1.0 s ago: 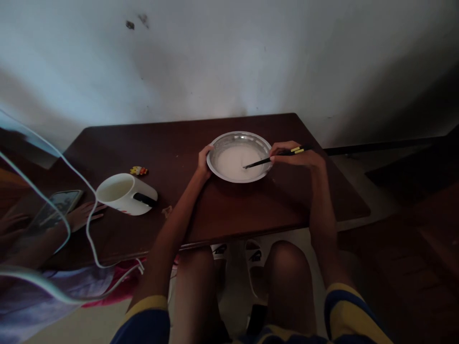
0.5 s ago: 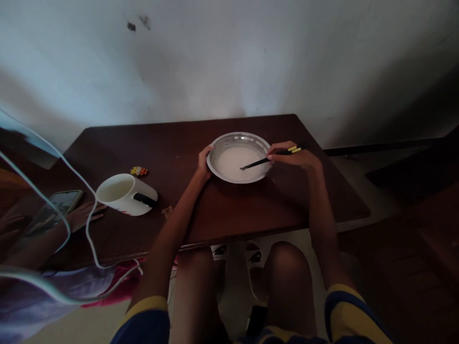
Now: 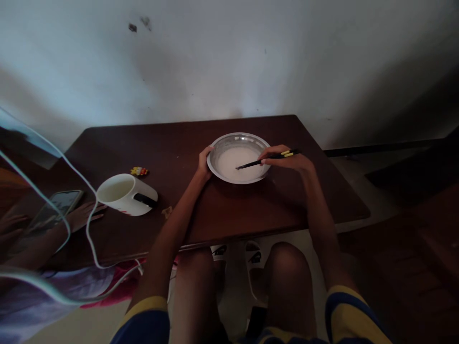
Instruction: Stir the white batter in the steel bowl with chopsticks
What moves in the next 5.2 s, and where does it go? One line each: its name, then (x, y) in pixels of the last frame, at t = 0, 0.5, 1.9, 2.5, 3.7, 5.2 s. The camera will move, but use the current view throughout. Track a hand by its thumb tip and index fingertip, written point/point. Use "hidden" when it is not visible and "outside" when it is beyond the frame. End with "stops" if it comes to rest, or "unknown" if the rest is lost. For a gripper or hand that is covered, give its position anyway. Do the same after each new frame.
black chopsticks with gold bands: (268, 160) (265, 161) (266, 159) (260, 154) (283, 152) (283, 150)
right hand: (260, 162)/(259, 162) (254, 163)/(259, 162) (255, 159)/(259, 160) (253, 153)/(258, 156) (267, 151)/(272, 155) (268, 150)/(272, 154)

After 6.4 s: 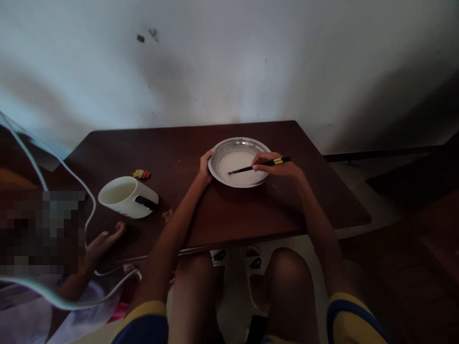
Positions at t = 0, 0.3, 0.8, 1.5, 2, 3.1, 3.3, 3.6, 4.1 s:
black chopsticks with gold bands: (260, 166) (282, 156) (280, 158) (258, 163) (260, 161) (269, 158) (271, 167) (280, 157) (283, 156)
right hand: (254, 167)/(257, 167) (266, 155)/(272, 160) (264, 157)/(270, 162) (253, 163)/(255, 164) (255, 162)/(257, 162) (258, 161)/(260, 161) (260, 168)/(261, 169) (266, 159)/(268, 161) (267, 158)/(270, 161)

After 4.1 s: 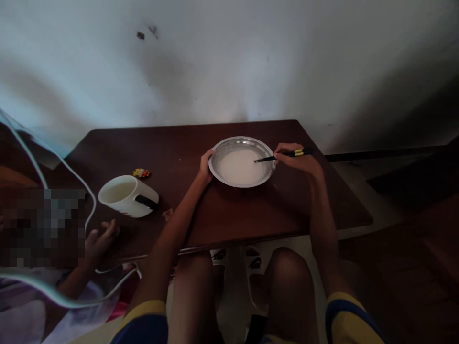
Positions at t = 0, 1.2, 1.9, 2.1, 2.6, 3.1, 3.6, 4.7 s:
black chopsticks with gold bands: (283, 156) (262, 162) (273, 164) (260, 163) (262, 161) (265, 159) (274, 158) (271, 165)
right hand: (268, 157)/(270, 160) (258, 163)/(258, 163) (261, 163)/(265, 168) (255, 163)/(255, 163) (258, 161)/(257, 163) (260, 160)/(260, 161) (265, 158)/(264, 160) (261, 164)/(261, 167)

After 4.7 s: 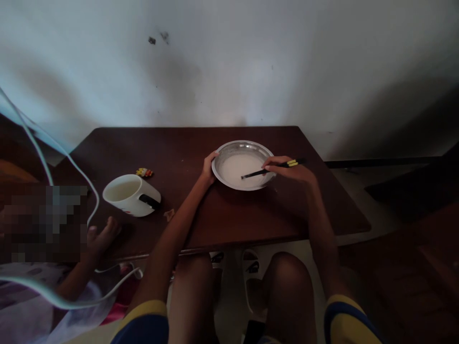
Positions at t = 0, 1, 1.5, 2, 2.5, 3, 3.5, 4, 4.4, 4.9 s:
black chopsticks with gold bands: (274, 169) (275, 162) (282, 162) (283, 167) (272, 170) (264, 172) (262, 171) (265, 165) (265, 166) (270, 163)

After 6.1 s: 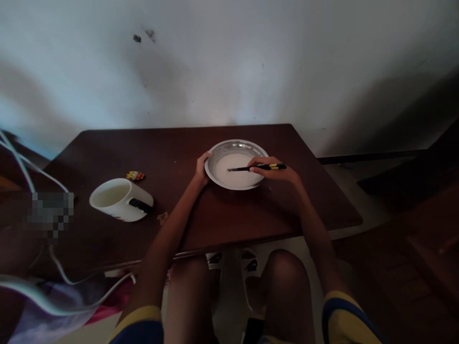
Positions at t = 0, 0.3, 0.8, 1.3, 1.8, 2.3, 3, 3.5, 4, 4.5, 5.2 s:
black chopsticks with gold bands: (257, 168) (271, 166) (264, 171) (255, 171) (256, 168) (256, 166) (267, 169) (258, 172) (254, 170) (256, 166) (274, 164)

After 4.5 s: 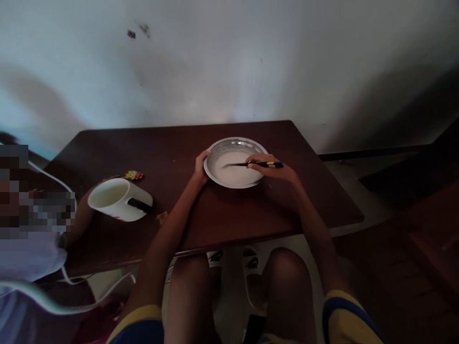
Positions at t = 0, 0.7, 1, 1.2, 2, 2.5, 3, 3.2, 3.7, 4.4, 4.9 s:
black chopsticks with gold bands: (255, 164) (274, 162) (262, 160) (271, 164) (277, 158) (273, 163) (266, 166) (262, 160) (267, 159) (259, 169) (260, 168)
right hand: (251, 165)/(248, 166) (261, 163)/(260, 168) (256, 161)/(253, 163) (257, 165)/(256, 170) (262, 159)/(262, 164) (260, 164)/(259, 168) (256, 166)/(254, 169) (257, 161)/(254, 163) (258, 160)/(256, 163) (252, 169)/(251, 172) (252, 168)/(250, 171)

